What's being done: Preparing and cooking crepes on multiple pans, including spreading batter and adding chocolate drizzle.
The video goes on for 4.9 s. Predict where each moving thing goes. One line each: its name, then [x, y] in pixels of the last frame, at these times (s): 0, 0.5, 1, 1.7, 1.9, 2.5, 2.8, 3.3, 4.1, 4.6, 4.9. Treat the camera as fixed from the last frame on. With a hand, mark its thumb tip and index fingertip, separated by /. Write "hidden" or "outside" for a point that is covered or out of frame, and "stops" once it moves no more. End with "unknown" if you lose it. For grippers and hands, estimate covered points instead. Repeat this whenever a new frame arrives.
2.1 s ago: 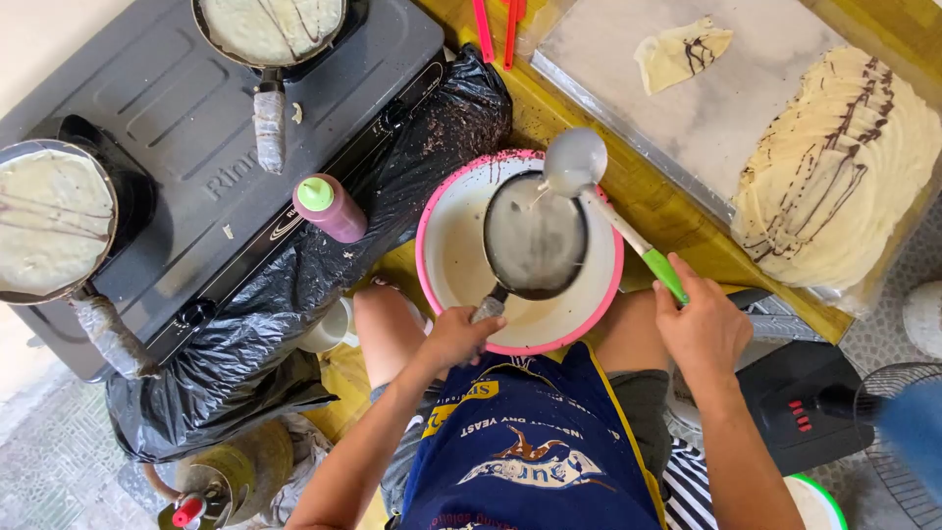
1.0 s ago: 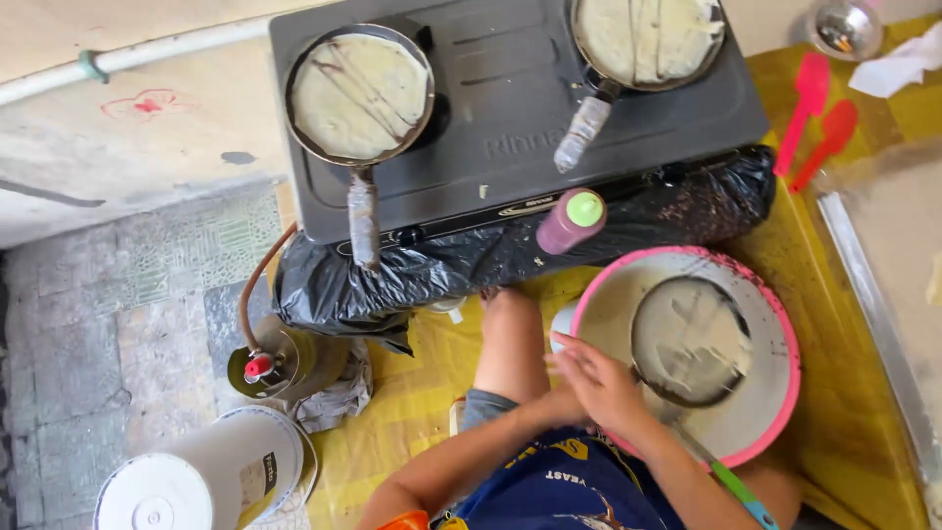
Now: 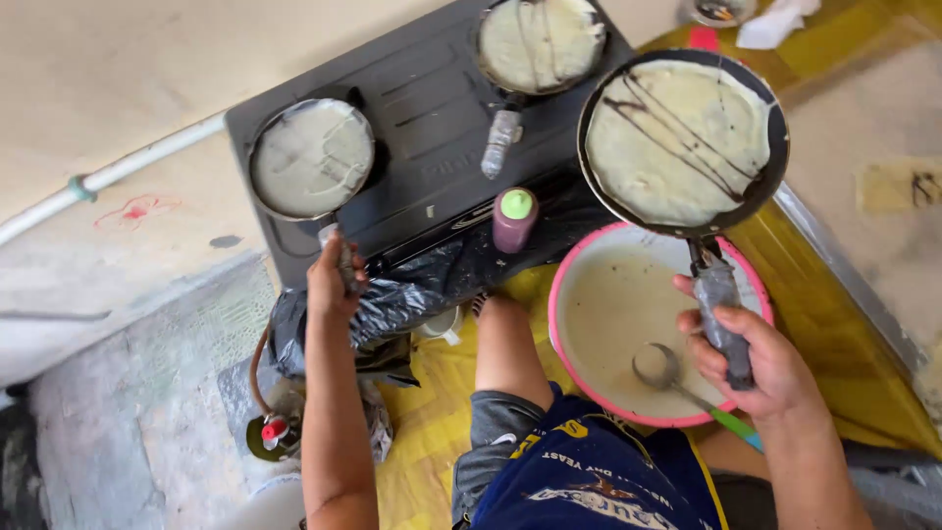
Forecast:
small frying pan with wrapped handle: [681, 143] outside outside [453, 189] [344, 256] [630, 332] [685, 345] [520, 239] [620, 305] [637, 291] [640, 277]
metal ladle with green handle: [695, 395] [695, 395] [695, 395] [695, 395] [695, 395] [695, 395] [695, 395] [695, 395] [689, 389] [740, 373] [722, 317]
chocolate squeeze bottle with green cap: [514, 221] [514, 221] [514, 221] [514, 230] [514, 232] [708, 394] [779, 434] [661, 267] [512, 224] stops
right hand: [715, 316]/[677, 285] outside outside [587, 301]/[576, 307] [503, 265]/[555, 206] [670, 405]/[693, 350] [737, 430]/[762, 380] [631, 282]/[675, 235] [744, 421]/[751, 425] [845, 455]/[830, 420] [837, 415]/[811, 373]

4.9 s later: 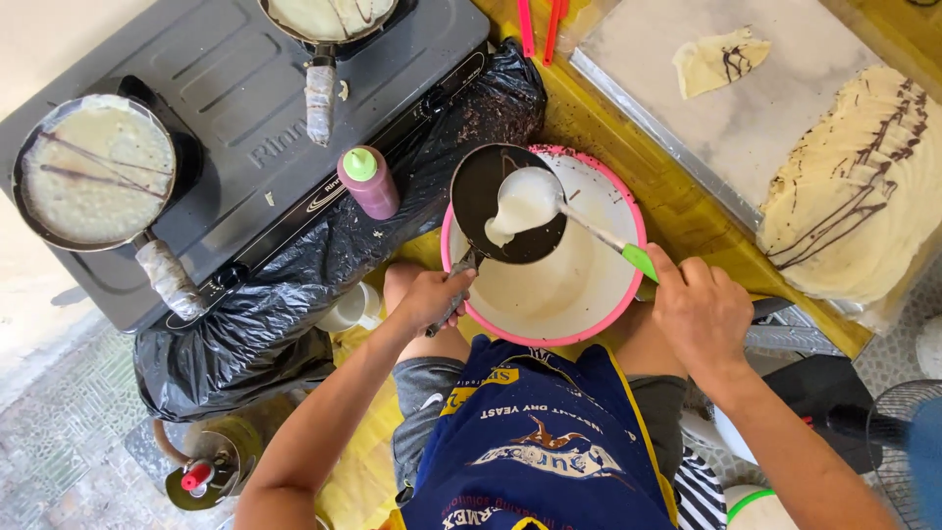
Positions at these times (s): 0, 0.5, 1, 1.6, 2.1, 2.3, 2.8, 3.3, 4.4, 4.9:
small frying pan with wrapped handle: [508, 203] [506, 192] [562, 200] [580, 219] [535, 214] [549, 219] [545, 207] [544, 221] outside outside
small frying pan with wrapped handle: [330, 15] [330, 15] [330, 15] [330, 15] [330, 15] [330, 15] [330, 15] [330, 15] outside [748, 127]
metal ladle with green handle: [577, 219] [581, 178] [592, 209] [658, 201] [651, 249] [597, 299] [605, 314] [576, 309] [583, 319] [583, 319]
left hand: [472, 273]/[465, 298] [482, 290]/[491, 312] [521, 264]/[516, 291] [526, 317]/[515, 326] [492, 301]/[467, 310] [468, 294]/[447, 300] [470, 291]/[446, 293] [470, 296]/[459, 296] [432, 91]/[444, 113] [379, 55]/[392, 71]
right hand: [679, 279]/[652, 249] [681, 248]/[656, 218] [683, 272]/[659, 243] [719, 287]/[718, 255] [698, 308]/[703, 281] [638, 327]/[632, 313] [664, 348]/[655, 355] [615, 345]/[604, 322] [465, 4]/[451, 5] [792, 254]/[749, 227]

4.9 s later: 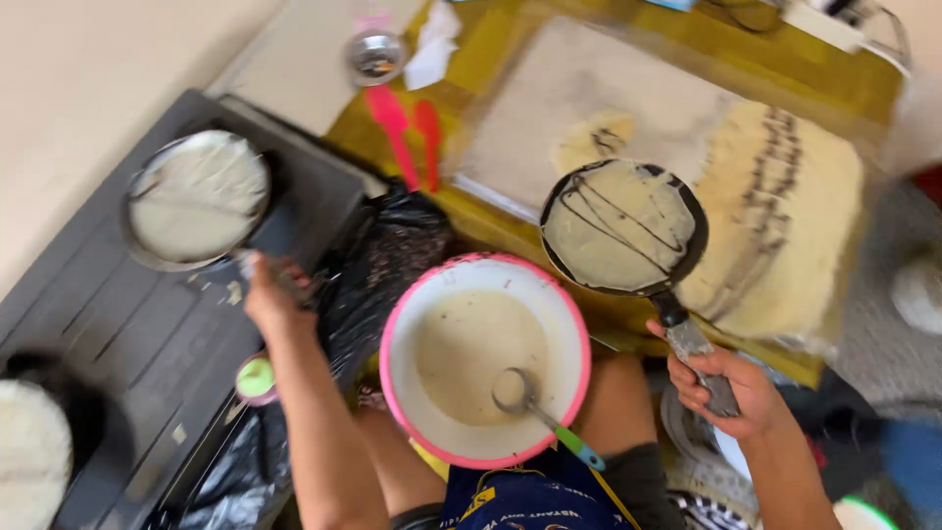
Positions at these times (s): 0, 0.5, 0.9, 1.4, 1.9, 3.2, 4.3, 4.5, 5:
small frying pan with wrapped handle: [197, 199] [201, 219] stops
small frying pan with wrapped handle: [623, 227] [816, 115] [815, 98] [377, 268] outside [410, 394] [169, 485] [343, 411] [361, 422]
metal ladle with green handle: [542, 415] [542, 415] [542, 415] [542, 415] [542, 415] [542, 415] [542, 415] [528, 414] [500, 373]
chocolate squeeze bottle with green cap: [258, 380] [258, 380] [258, 380] [258, 380] [268, 379] [534, 418] [307, 390] [275, 387] [275, 387]
left hand: [257, 257]/[276, 263] [320, 336]/[373, 332] [434, 402]/[451, 435] [515, 417]/[491, 377] outside [442, 498]/[427, 519] outside outside outside
right hand: [697, 358]/[654, 328] [829, 231]/[858, 187] [847, 209]/[873, 165] [513, 362]/[483, 379] [253, 418]/[279, 346] [491, 448]/[501, 378] [370, 419]/[382, 360] [555, 426]/[564, 435] [534, 401]/[535, 390]

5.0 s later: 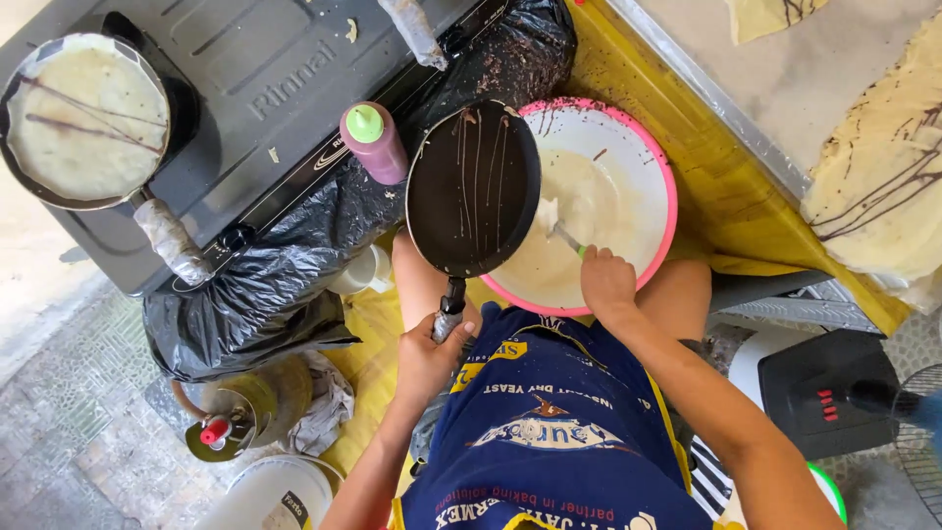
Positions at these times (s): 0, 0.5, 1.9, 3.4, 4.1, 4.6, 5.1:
small frying pan with wrapped handle: [473, 188] [466, 181] [547, 180] [611, 194] [551, 191] [583, 201] [552, 190]
metal ladle with green handle: [565, 236] [564, 231] [621, 212] [669, 184] [640, 244] [615, 271] [624, 280]
left hand: [470, 324]/[451, 341] [469, 320]/[455, 338] [503, 255]/[492, 279] [553, 282]/[536, 298] [508, 279]/[477, 281] [491, 275]/[479, 278] [499, 273]/[487, 274]
right hand: [598, 265]/[599, 258] [600, 263]/[596, 247] [707, 270]/[700, 238] [716, 258]/[734, 232] [685, 282]/[691, 276] [656, 278]/[654, 288] [545, 287]/[544, 262]

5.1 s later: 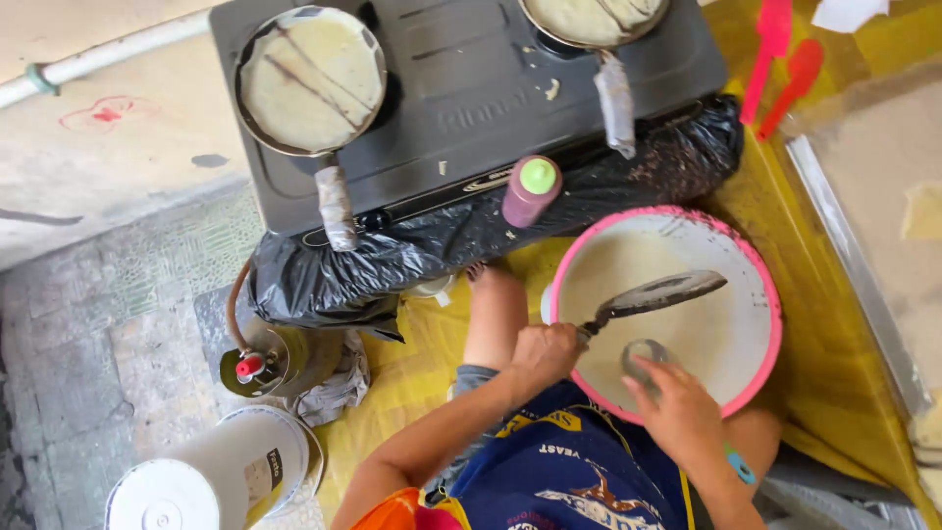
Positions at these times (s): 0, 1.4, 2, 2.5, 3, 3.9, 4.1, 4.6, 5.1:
small frying pan with wrapped handle: [311, 81] [911, 297] outside outside [643, 151] [633, 318] [678, 335] [664, 314] [320, 201]
small frying pan with wrapped handle: [662, 294] [317, 81] hidden hidden [308, 80] stops
chocolate squeeze bottle with green cap: [531, 191] [531, 191] [531, 191] [531, 191] [585, 250] [704, 380] [752, 423] [804, 406] [545, 187]
left hand: [577, 346]/[564, 341] [339, 178]/[361, 194] unknown
right hand: [627, 383]/[632, 358] [908, 490]/[848, 431] outside outside [704, 323]/[655, 333] [674, 402]/[696, 337] [717, 424]/[744, 366] [753, 384]/[802, 336] [520, 217]/[573, 170]

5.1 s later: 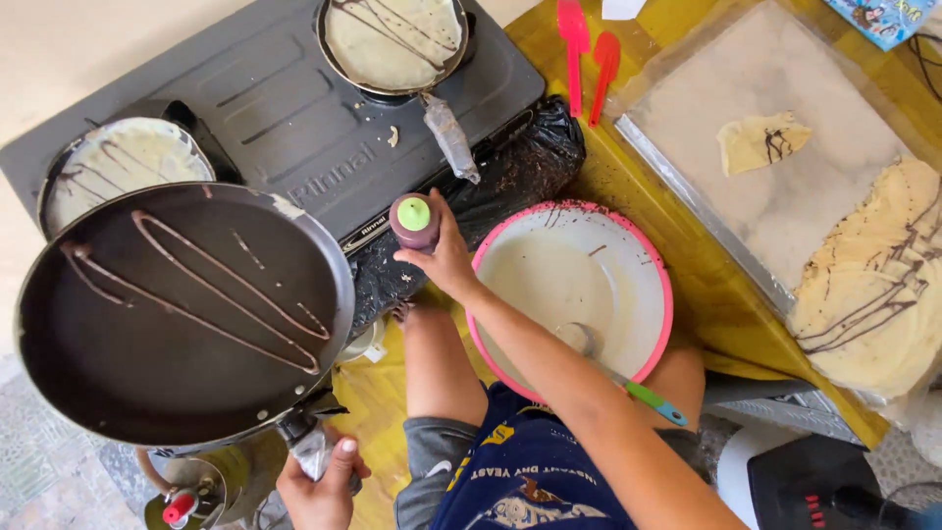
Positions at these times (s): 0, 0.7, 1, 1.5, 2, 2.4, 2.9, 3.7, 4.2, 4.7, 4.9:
small frying pan with wrapped handle: [184, 314] [521, 301] [526, 285] [557, 291] [545, 258] [571, 220] [616, 313] [611, 308] [586, 297] [541, 269] [547, 283]
metal ladle with green handle: [618, 380] [597, 336] [621, 335] [636, 327] [655, 269] [665, 294] [680, 304] [717, 295] [615, 365] [618, 354] hidden
left hand: [353, 436]/[349, 440] [499, 406]/[476, 430] [487, 383]/[454, 395] [516, 351]/[500, 378] [508, 339]/[509, 366] [558, 333]/[556, 348] [580, 354]/[555, 375] [560, 380]/[539, 390] [497, 359]/[481, 360] [506, 350]/[487, 364] [537, 357]/[528, 378]
right hand: [402, 259]/[436, 200] [641, 367]/[638, 352] [687, 380]/[684, 364] [727, 392]/[716, 359] [737, 347]/[731, 316] [761, 380]/[746, 349] [735, 375]/[739, 347] [755, 376]/[768, 349] [650, 392]/[643, 382] [589, 252]/[581, 228] [465, 114]/[446, 133]

